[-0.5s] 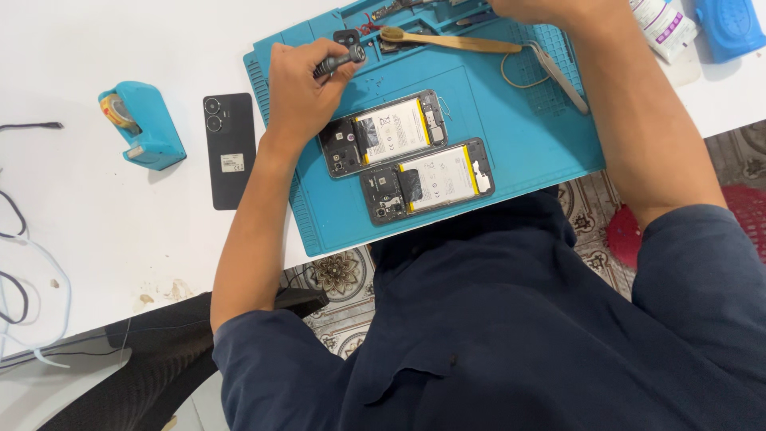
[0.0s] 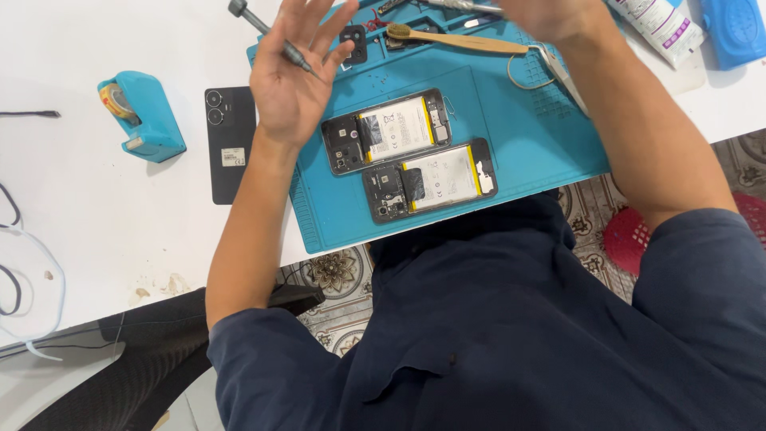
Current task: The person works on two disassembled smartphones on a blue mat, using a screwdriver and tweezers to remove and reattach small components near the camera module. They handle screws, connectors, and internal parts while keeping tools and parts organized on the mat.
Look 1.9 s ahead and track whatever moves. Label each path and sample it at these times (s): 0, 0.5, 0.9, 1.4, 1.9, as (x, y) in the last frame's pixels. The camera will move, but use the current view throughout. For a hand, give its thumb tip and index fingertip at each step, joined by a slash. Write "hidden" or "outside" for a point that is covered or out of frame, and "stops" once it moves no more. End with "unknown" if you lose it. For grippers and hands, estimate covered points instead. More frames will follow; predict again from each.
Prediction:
gray precision screwdriver: (273, 37) (273, 37) (342, 70) (401, 34) hidden
left hand: (275, 25)/outside (261, 31)/outside (346, 94)/(366, 20) (400, 128)/(385, 51) (380, 163)/(348, 109)

